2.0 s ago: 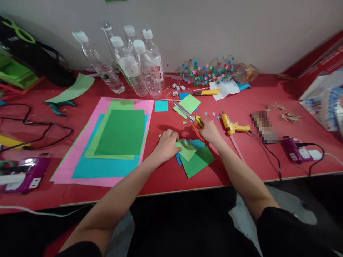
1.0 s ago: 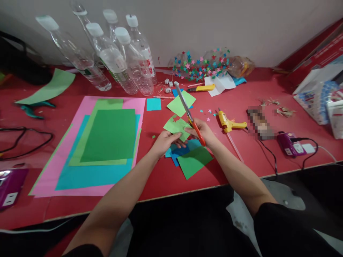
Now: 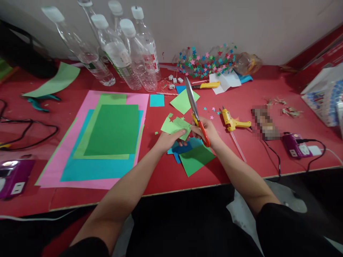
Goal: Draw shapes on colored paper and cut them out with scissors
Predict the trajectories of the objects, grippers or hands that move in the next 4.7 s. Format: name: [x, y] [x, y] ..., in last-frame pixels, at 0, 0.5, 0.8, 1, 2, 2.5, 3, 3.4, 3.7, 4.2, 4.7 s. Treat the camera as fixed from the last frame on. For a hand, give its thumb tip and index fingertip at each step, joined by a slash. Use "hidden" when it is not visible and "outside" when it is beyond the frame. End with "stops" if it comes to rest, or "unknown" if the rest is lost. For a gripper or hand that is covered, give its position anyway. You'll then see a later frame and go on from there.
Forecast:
red and yellow handled scissors: [197, 118] [195, 117] [191, 123] [190, 124] [189, 129] [187, 130] [186, 130] stops
light green paper with star cutouts: [176, 126] [176, 126] [163, 118] [160, 118] [158, 118] [157, 118] stops
left hand: [188, 130]/[188, 132] [185, 126]/[183, 134] [171, 117]/[173, 123] [169, 116]/[171, 120] [166, 114]/[169, 122] [166, 113]/[168, 123] [164, 114]/[167, 121] stops
right hand: [187, 127]/[194, 127] [186, 125]/[194, 127] [183, 132]/[190, 129] [182, 132]/[191, 133] [182, 137]/[193, 140] [183, 141]/[194, 140] [181, 138]/[190, 143] [179, 138]/[188, 143] [179, 138]/[189, 143] stops

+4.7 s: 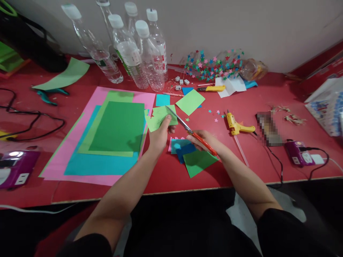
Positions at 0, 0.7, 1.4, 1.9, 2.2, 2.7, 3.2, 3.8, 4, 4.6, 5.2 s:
red and yellow handled scissors: [190, 131] [195, 130] [196, 130] [195, 132] [193, 132] [191, 130] [189, 132] [189, 131] [189, 131] [195, 122] [191, 128]
light green paper with star cutouts: [161, 117] [166, 114] [174, 122] [171, 123] [170, 123] [171, 122] [172, 120] [172, 120] [172, 121] [178, 108] [163, 111]
left hand: [170, 114]/[172, 121] [160, 111]/[156, 104] [176, 118]/[174, 117] [174, 118]/[172, 120] [173, 118]/[172, 120] [172, 116]/[172, 118] [171, 114]/[172, 116] [171, 114]/[172, 116] [171, 114]/[172, 116] [187, 126]/[185, 125] [165, 114]/[170, 120]
right hand: [185, 138]/[196, 143] [190, 137]/[202, 140] [194, 137]/[201, 142] [194, 142]/[203, 144] [191, 140]/[199, 143] [189, 138]/[197, 143] [185, 135]/[192, 146] [185, 137]/[192, 145] [185, 138]/[193, 145] [191, 127]/[196, 137] [185, 134]/[193, 140]

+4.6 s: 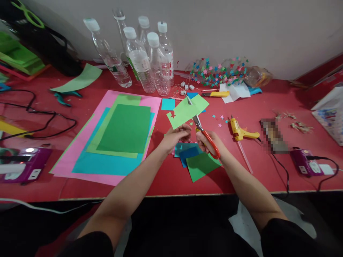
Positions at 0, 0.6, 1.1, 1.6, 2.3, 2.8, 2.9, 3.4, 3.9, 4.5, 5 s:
red and yellow handled scissors: [199, 126] [195, 132] [195, 132] [193, 135] [193, 136] [194, 133] [195, 134] [196, 137] [197, 138] stops
light green paper with star cutouts: [183, 112] [168, 115] [165, 114] [159, 106] [162, 107] [160, 106] [160, 107] [166, 110] stops
left hand: [191, 130]/[189, 129] [170, 117]/[175, 123] [174, 119]/[176, 125] [169, 115]/[166, 123] [171, 116]/[169, 123] [170, 116]/[168, 122] [171, 117]/[169, 122] [175, 119]/[174, 126] stops
right hand: [195, 131]/[199, 141] [189, 138]/[197, 144] [189, 138]/[197, 144] [188, 143]/[196, 148] [189, 143]/[196, 149] [190, 142]/[199, 148] [190, 142]/[199, 148] [192, 145]/[199, 152] stops

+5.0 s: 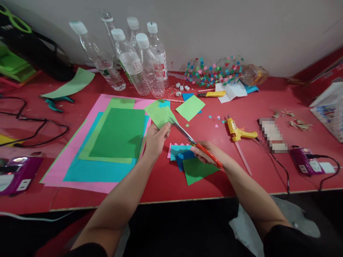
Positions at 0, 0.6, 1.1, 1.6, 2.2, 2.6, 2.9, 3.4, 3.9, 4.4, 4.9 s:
light green paper with star cutouts: [161, 115] [161, 115] [160, 116] [160, 122] [158, 121] [160, 123] [162, 123] [163, 123] [163, 123] [159, 111] [161, 109]
left hand: [169, 123]/[167, 132] [169, 123]/[168, 130] [166, 121]/[166, 127] [170, 124]/[168, 130] [167, 125]/[163, 133] [168, 123]/[166, 129] [170, 123]/[168, 131] [171, 123]/[171, 132] [172, 124]/[171, 132] [164, 117]/[165, 120] [168, 121]/[164, 125]
right hand: [189, 148]/[197, 156] [189, 149]/[197, 155] [189, 149]/[198, 155] [191, 148]/[196, 156] [191, 151]/[199, 156] [185, 149]/[191, 157] [184, 148]/[191, 158] [184, 147]/[190, 158] [184, 148]/[190, 158] [185, 147]/[194, 156] [186, 148]/[195, 154]

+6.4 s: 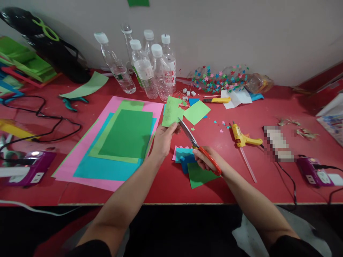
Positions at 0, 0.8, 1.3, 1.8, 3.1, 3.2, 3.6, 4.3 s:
right hand: [190, 150]/[198, 160] [195, 155]/[203, 161] [195, 154]/[204, 160] stops

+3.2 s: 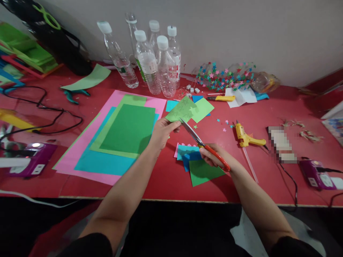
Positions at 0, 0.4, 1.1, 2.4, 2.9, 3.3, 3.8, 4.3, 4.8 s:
light green paper with star cutouts: [182, 110] [183, 111] [182, 111] [181, 109] [179, 109] [173, 112] stops

